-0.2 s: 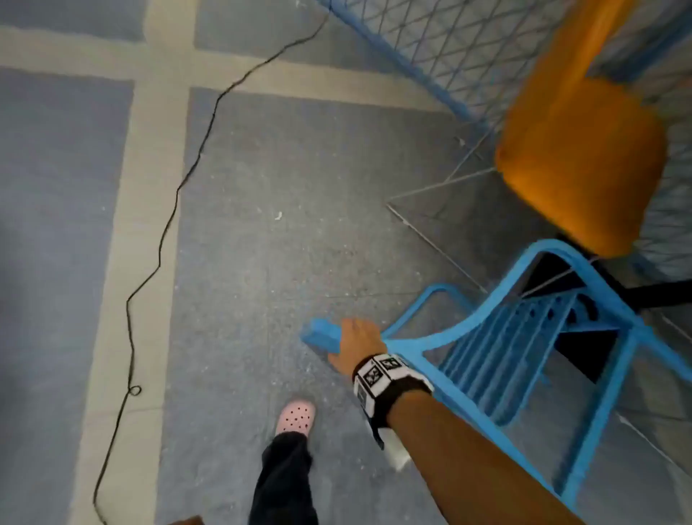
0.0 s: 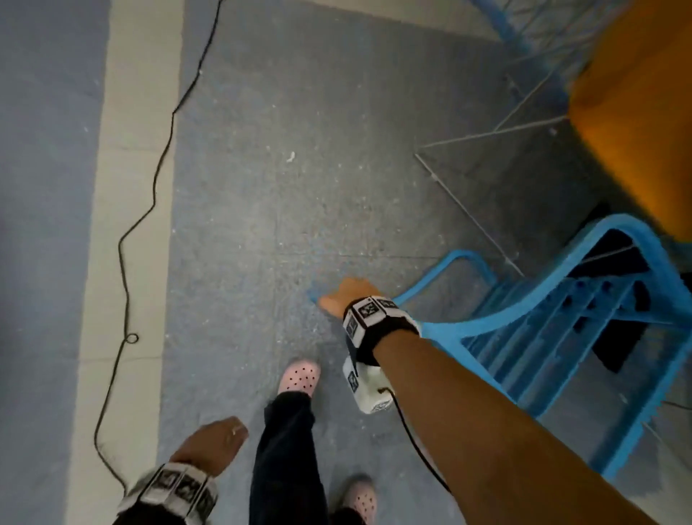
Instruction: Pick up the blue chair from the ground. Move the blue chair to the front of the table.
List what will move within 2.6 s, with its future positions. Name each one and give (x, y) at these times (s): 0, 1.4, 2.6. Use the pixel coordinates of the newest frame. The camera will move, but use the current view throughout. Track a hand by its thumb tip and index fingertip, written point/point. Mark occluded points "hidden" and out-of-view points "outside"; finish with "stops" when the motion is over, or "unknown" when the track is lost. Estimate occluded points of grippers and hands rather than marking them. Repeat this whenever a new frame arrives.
blue slatted plastic chair: (535, 336) outside outside
left hand: (242, 425)/(240, 430) outside outside

